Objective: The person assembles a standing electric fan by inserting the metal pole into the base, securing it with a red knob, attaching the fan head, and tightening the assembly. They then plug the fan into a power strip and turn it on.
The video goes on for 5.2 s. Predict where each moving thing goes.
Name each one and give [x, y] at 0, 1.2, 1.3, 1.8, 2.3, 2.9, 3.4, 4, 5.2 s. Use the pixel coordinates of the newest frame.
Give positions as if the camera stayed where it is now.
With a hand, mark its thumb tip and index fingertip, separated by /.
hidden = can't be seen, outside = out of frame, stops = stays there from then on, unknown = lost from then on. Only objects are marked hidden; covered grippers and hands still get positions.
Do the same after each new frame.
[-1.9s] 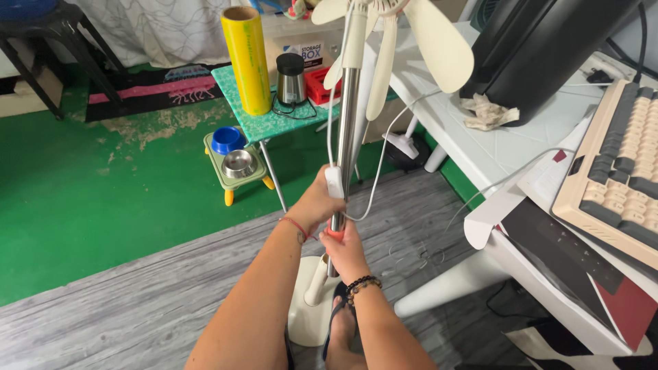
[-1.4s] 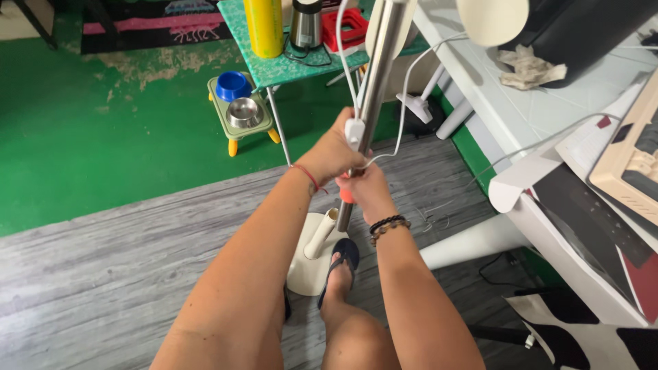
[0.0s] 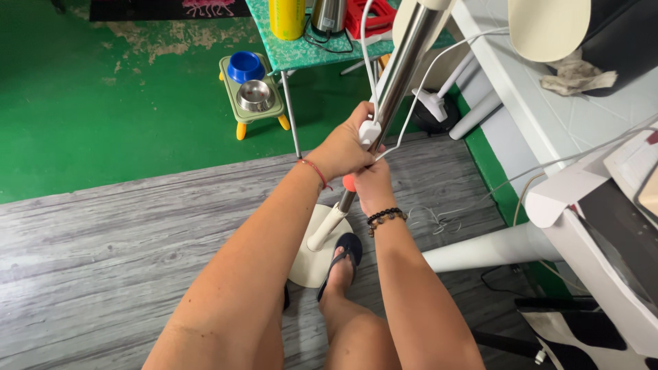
cream fan head on a metal pole: [403, 68] [421, 72] [430, 72] [432, 72] [399, 68] [433, 65] [455, 66] [475, 82] [422, 63]
left hand: [380, 159]/[384, 117] [383, 166]/[389, 125] [387, 166]/[393, 126] [387, 167]/[394, 127] [377, 158]/[382, 115] [350, 177]/[356, 114] [342, 204]/[336, 220] [333, 205]/[333, 209] [332, 204]/[330, 207]
right hand: [348, 159]/[350, 149] [355, 162]/[357, 151] [358, 165]/[362, 151] [358, 164]/[363, 152] [349, 160]/[353, 149] [355, 155]/[362, 138] [361, 167]/[366, 159] [362, 170]/[370, 162] [341, 170]/[348, 156]

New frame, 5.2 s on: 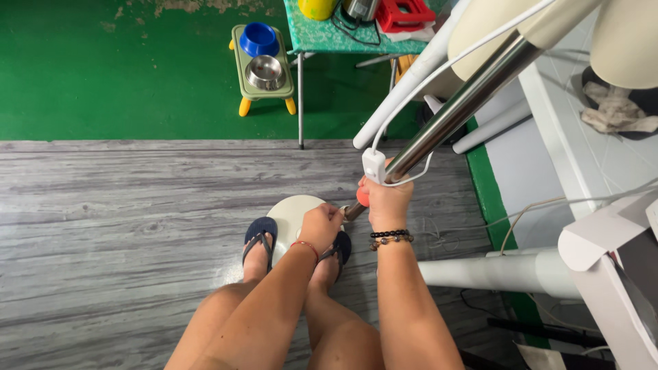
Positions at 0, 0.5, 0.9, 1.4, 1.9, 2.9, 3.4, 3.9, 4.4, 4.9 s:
cream fan head on a metal pole: [478, 87] [511, 107] [531, 115] [547, 152] [545, 152] [533, 143] [498, 104] [457, 81] [447, 84] [463, 87]
left hand: [342, 211]/[338, 213] [342, 208]/[337, 212] [343, 208]/[337, 211] [341, 209]/[337, 211] [341, 209]/[337, 211] [343, 211]/[337, 212] [352, 210]/[355, 196] [353, 213]/[353, 200] [355, 220]/[356, 201] [342, 222]/[359, 209]
right hand: [364, 181]/[375, 168] [375, 174]/[385, 168] [380, 179]/[389, 172] [387, 192]/[397, 189] [382, 191]/[391, 189] [372, 196]/[383, 195] [369, 170]/[376, 175] [367, 165]/[369, 168] [374, 150]/[381, 153] [385, 145]/[391, 153]

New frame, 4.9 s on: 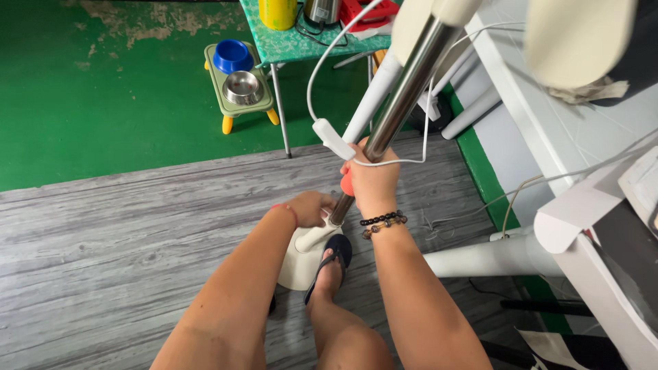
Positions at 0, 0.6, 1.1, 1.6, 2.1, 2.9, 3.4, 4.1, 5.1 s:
cream fan head on a metal pole: [413, 77] [480, 78] [459, 79] [428, 69] [403, 68] [394, 65] [468, 85] [464, 99] [475, 86]
left hand: [325, 225]/[340, 210] [328, 236]/[334, 212] [328, 236]/[336, 212] [329, 236]/[336, 211] [329, 237]/[335, 212] [333, 233]/[336, 209] [331, 228]/[333, 206] [332, 228]/[333, 206] [330, 220]/[325, 220]
right hand: [348, 145]/[355, 151] [374, 137]/[383, 151] [368, 138]/[376, 150] [352, 139]/[362, 144] [341, 135]/[353, 141] [336, 132]/[347, 138] [363, 147]/[371, 155] [358, 161]/[365, 170] [367, 148]/[375, 160]

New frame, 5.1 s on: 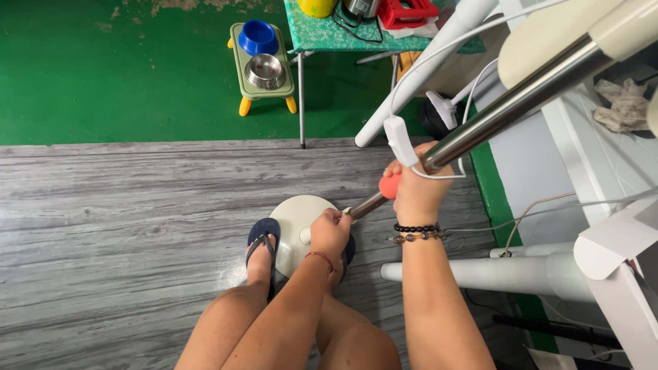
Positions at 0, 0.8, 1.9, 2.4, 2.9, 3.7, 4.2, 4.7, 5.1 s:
cream fan head on a metal pole: [529, 95] [449, 67] [515, 90] [427, 58] [479, 70] [521, 144] [534, 122] [481, 96] [472, 79]
left hand: [347, 215]/[340, 214] [348, 222]/[342, 218] [351, 226]/[354, 207] [349, 229]/[353, 208] [348, 226]/[352, 204] [349, 221]/[354, 208] [400, 194]/[412, 166] [453, 196]/[457, 164] [489, 183]/[467, 157]
right hand: [402, 146]/[410, 159] [377, 132]/[387, 139] [402, 141]/[410, 155] [368, 124]/[375, 129] [385, 138]/[392, 142] [366, 194]/[369, 197] [371, 187]/[377, 186] [372, 186]/[373, 180] [361, 208]/[385, 193]

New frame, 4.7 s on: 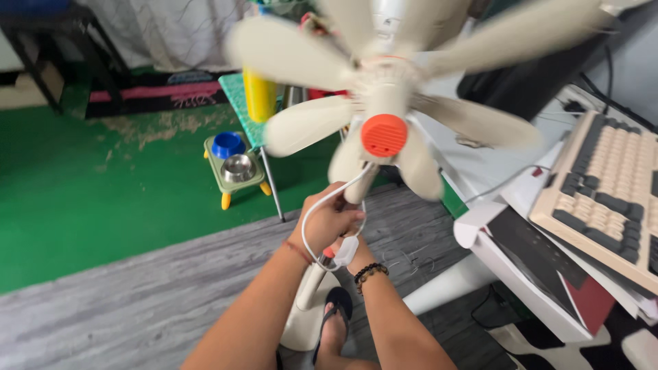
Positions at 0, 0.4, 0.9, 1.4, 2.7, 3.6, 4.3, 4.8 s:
cream fan head on a metal pole: [375, 144] [365, 135] [369, 142] [342, 171] [337, 258] [318, 280] [315, 282] [321, 284]
left hand: [363, 216]/[360, 193] [385, 200]/[363, 186] [373, 204]/[371, 176] [367, 208]/[359, 191] [350, 252]/[343, 241] [332, 285]/[331, 275] [294, 329]/[286, 319] [293, 307]/[291, 299]
right hand: [325, 229]/[328, 225] [323, 250]/[340, 232] [331, 249]/[337, 234] [326, 261]/[336, 252] [352, 287]/[350, 279] [352, 308]/[347, 309] [367, 304]/[374, 300] [318, 285]/[325, 270]

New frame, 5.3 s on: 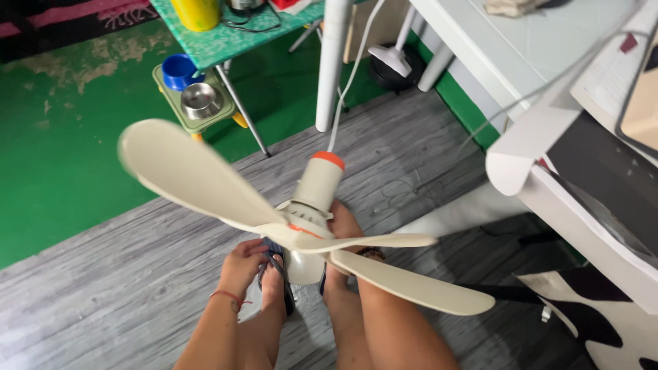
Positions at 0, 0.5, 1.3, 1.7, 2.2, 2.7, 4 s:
cream fan head on a metal pole: [303, 228] [281, 236] [310, 236] [316, 214] [332, 196] [359, 150] [357, 76]
left hand: [261, 257]/[260, 242] [250, 253]/[248, 250] [254, 261]/[256, 253] [258, 258]/[258, 252] [311, 219]/[312, 207] [310, 197]/[313, 183] [312, 194]/[309, 185]
right hand: [308, 224]/[312, 201] [306, 223]/[309, 203] [308, 221]/[306, 203] [324, 216]/[321, 199] [317, 194]/[312, 172] [312, 167]/[303, 141] [327, 204]/[322, 189]

